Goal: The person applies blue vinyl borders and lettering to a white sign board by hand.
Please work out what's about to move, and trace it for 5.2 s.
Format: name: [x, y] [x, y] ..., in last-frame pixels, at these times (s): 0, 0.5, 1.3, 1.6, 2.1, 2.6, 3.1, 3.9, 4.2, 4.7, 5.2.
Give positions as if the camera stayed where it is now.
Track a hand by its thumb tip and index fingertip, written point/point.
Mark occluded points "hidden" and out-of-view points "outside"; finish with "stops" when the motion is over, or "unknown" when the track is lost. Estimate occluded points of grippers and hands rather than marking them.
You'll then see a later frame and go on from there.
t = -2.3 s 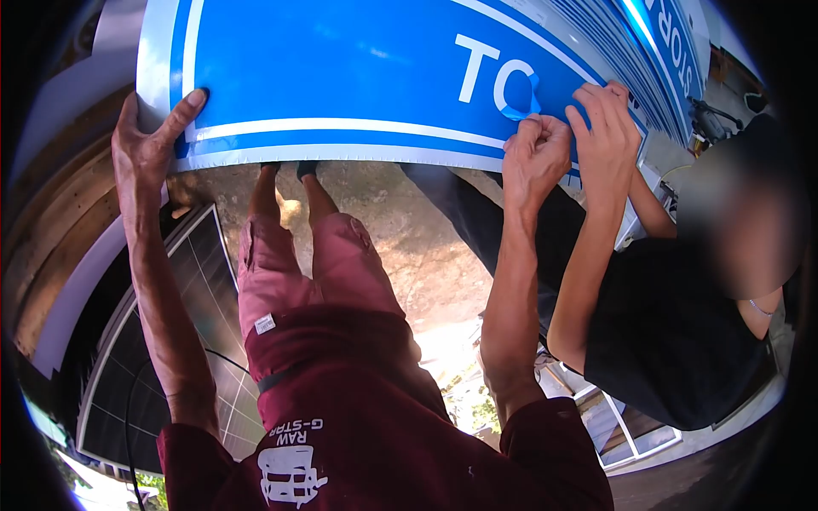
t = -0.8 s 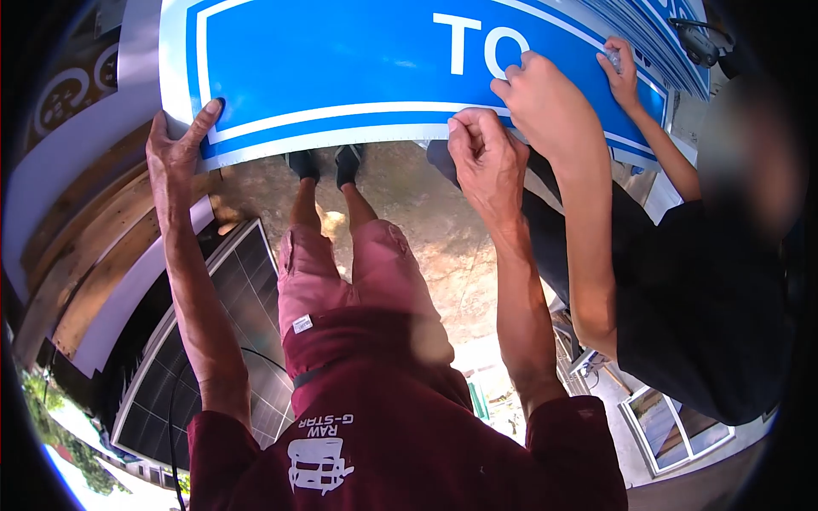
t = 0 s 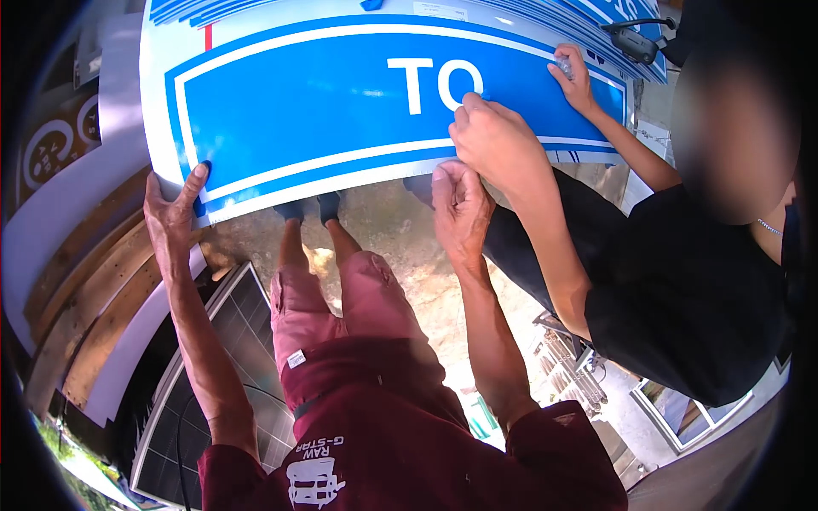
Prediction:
left hand: [207, 166]/[177, 168] [206, 170]/[176, 176] [207, 173]/[179, 178] [207, 178]/[182, 174] [213, 183]/[189, 168] [198, 184]/[185, 169] [210, 235]/[207, 225] [232, 209]/[245, 205] [252, 185]/[254, 178] [257, 177]/[254, 168] [278, 173]/[261, 157]
right hand: [436, 170]/[438, 173] [472, 108]/[462, 99] [387, 157]/[390, 155] [369, 118]/[372, 118] [357, 101]/[366, 96] [349, 150]/[353, 147] [371, 239]/[375, 236] [447, 218]/[448, 212] [509, 143]/[511, 143] [480, 100]/[480, 102] [355, 106]/[364, 104]

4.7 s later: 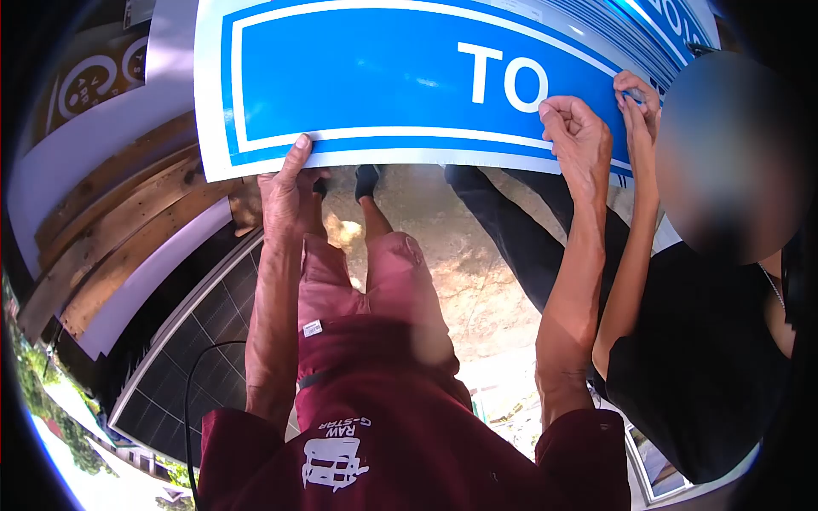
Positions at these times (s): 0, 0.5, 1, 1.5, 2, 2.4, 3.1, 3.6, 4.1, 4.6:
left hand: [301, 140]/[299, 130] [324, 139]/[308, 120] [327, 139]/[310, 119] [326, 140]/[309, 120] [329, 161]/[329, 141] [168, 237]/[198, 181] [155, 185]/[163, 187] [222, 175]/[229, 166] [221, 150]/[225, 150] [219, 149]/[223, 157]
right hand: [542, 107]/[542, 109] [415, 86]/[424, 86] [408, 89]/[422, 87] [409, 87]/[422, 85] [445, 164]/[450, 164] [415, 247]/[422, 244] [459, 254]/[461, 252] [434, 247]/[433, 244] [415, 240]/[414, 239] [401, 245]/[401, 245]

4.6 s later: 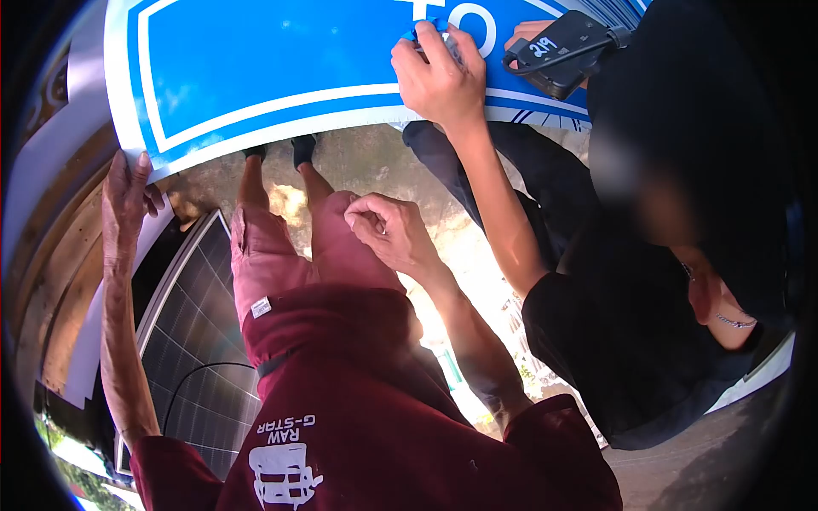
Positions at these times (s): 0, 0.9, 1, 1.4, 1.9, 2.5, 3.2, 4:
right hand: [353, 216]/[353, 217] [386, 228]/[384, 231] stops

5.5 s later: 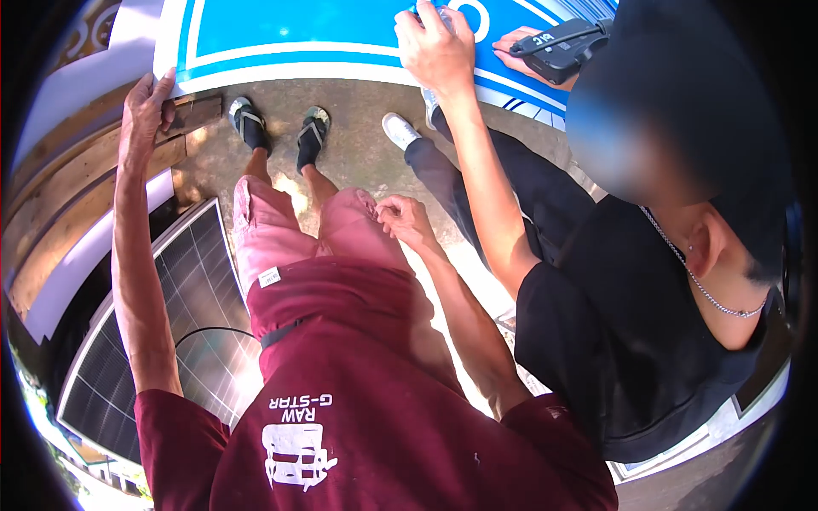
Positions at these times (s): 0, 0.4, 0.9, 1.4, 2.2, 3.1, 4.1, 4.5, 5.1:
left hand: [172, 68]/[170, 91] [166, 76]/[177, 86] [146, 165]/[154, 176] [158, 219]/[166, 224] [164, 258]/[168, 260] [169, 303]/[168, 306] stops
right hand: [382, 212]/[378, 211] [386, 211]/[385, 213] [356, 213]/[353, 214] [342, 206]/[338, 207] [352, 211]/[348, 209] [352, 220]/[350, 220] stops

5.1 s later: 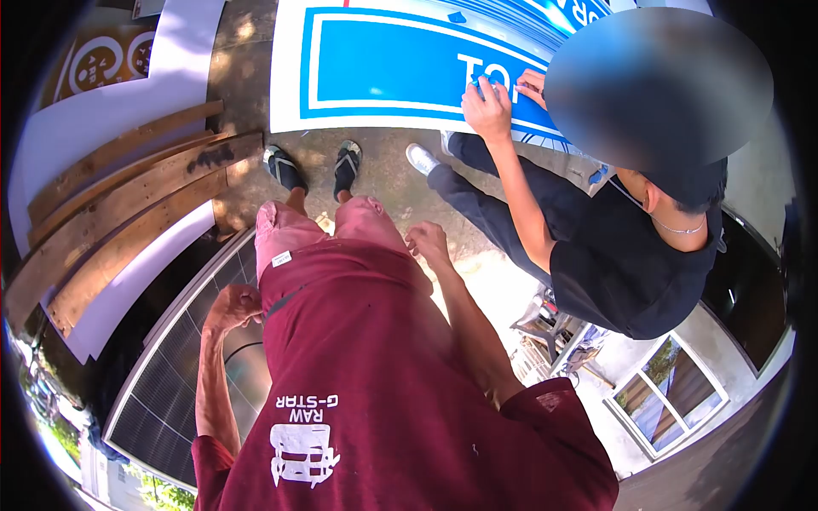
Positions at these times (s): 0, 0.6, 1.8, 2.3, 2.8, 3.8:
left hand: [261, 308]/[259, 308] [265, 305]/[265, 304] [282, 302]/[282, 301] [276, 301]/[279, 301] [255, 296]/[262, 296] [235, 294]/[239, 298]
right hand: [411, 230]/[408, 232] [413, 230]/[409, 230] [422, 226]/[420, 227] [417, 221]/[416, 222] [407, 212]/[406, 213] [391, 195]/[389, 197]

